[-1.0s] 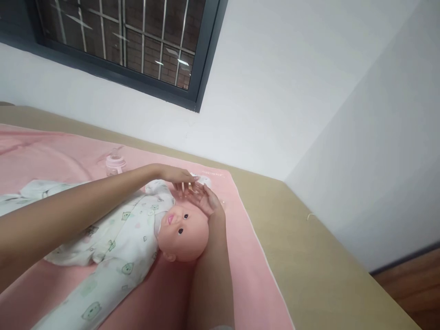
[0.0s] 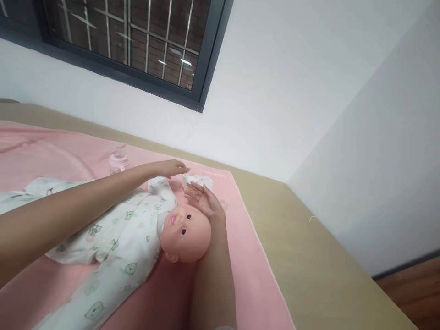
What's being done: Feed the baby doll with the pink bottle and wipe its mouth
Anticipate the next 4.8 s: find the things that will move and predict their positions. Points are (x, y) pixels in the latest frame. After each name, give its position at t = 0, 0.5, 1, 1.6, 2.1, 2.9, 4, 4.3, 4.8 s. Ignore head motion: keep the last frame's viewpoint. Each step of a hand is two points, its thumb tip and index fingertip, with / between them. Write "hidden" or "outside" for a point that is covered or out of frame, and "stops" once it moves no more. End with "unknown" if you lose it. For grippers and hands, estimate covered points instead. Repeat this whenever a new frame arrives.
folded white tissue: (192, 180) (191, 182) (178, 180) (158, 203) (161, 211) (162, 209) (168, 201) (167, 203) (169, 206)
left hand: (194, 173)/(188, 173) (191, 195)/(198, 184) (184, 187)/(180, 186) (166, 214)/(163, 216) (162, 219)/(154, 222) (162, 214)/(157, 218) (169, 205)/(173, 210) (169, 209)/(172, 213) (171, 211)/(172, 216)
right hand: (202, 185)/(192, 184) (210, 185)/(196, 184) (211, 183)/(198, 181) (191, 188)/(181, 186) stops

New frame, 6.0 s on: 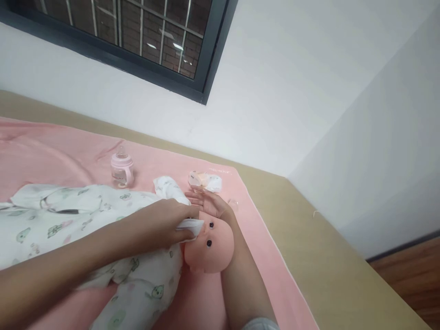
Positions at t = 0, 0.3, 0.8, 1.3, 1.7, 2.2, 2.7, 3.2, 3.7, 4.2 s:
folded white tissue: (192, 225) (190, 225) (192, 215) (194, 213) (197, 216) (198, 217) (192, 209) (173, 183) (197, 170) (200, 176)
left hand: (185, 229)/(181, 230) (184, 225)/(179, 230) (187, 216)/(185, 224) (188, 215)/(189, 220) (192, 219)/(191, 224) (195, 219)/(191, 226) (193, 210)/(190, 216) (180, 183)/(170, 191) (173, 173)/(173, 162) (146, 147)/(144, 143)
right hand: (201, 190)/(191, 188) (201, 189)/(191, 188) (200, 190)/(191, 188) (200, 191)/(192, 188) (200, 190)/(191, 188) (200, 190)/(191, 188) (201, 191)/(191, 188) (210, 186)/(195, 187) (214, 173)/(206, 174) (208, 182)/(205, 178)

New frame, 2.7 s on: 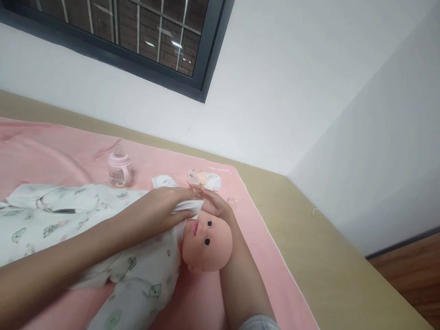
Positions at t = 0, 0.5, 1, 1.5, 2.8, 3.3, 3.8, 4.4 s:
pink baby bottle: (120, 169) (120, 169) (120, 169) (120, 169) hidden (119, 167) (121, 157) (162, 170)
clear bottle cap: (232, 204) hidden hidden hidden hidden (233, 201) (238, 187) (204, 153)
folded white tissue: (190, 207) (171, 181) (195, 168) (198, 174) (198, 174) (198, 174) (198, 174) hidden
left hand: (191, 208)/(188, 215) (177, 181)/(167, 190) (170, 171)/(170, 161) (142, 145)/(140, 141) unknown
right hand: (199, 189)/(190, 187) (208, 184)/(194, 186) (212, 171)/(204, 172) (207, 180)/(204, 176) unknown

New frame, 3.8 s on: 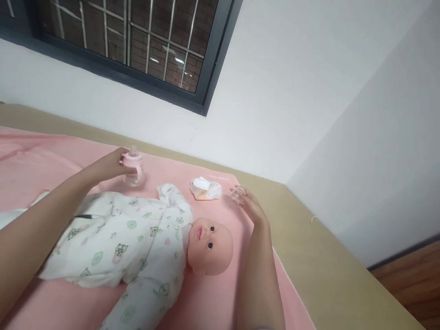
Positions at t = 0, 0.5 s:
pink baby bottle: (133, 168) (176, 181)
clear bottle cap: (238, 195) (211, 167)
left hand: (138, 170)/(133, 156) (178, 193)/(187, 171)
right hand: (238, 191)/(236, 187) (201, 177)/(208, 149)

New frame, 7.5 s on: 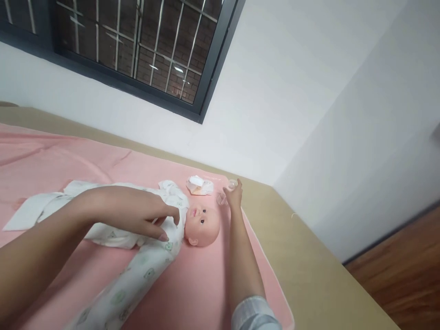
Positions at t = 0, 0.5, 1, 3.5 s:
pink baby bottle: (224, 195) (225, 195) (220, 190) (132, 172)
clear bottle cap: (232, 185) (232, 187) (228, 180) (214, 198)
left hand: (164, 234)/(172, 231) (166, 202)/(177, 197) (170, 195)/(183, 183) (125, 172)/(128, 158)
right hand: (226, 190)/(238, 180) (226, 192)/(232, 187) (222, 186)/(228, 181) (207, 204)/(218, 192)

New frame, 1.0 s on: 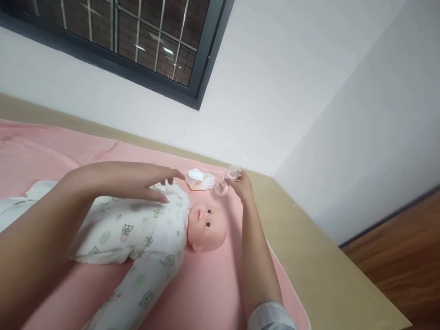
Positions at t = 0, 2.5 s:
pink baby bottle: (224, 184) (119, 167)
clear bottle cap: (234, 173) (218, 194)
left hand: (167, 197)/(182, 180) (110, 168)/(112, 150)
right hand: (226, 180)/(233, 174) (209, 200)/(220, 186)

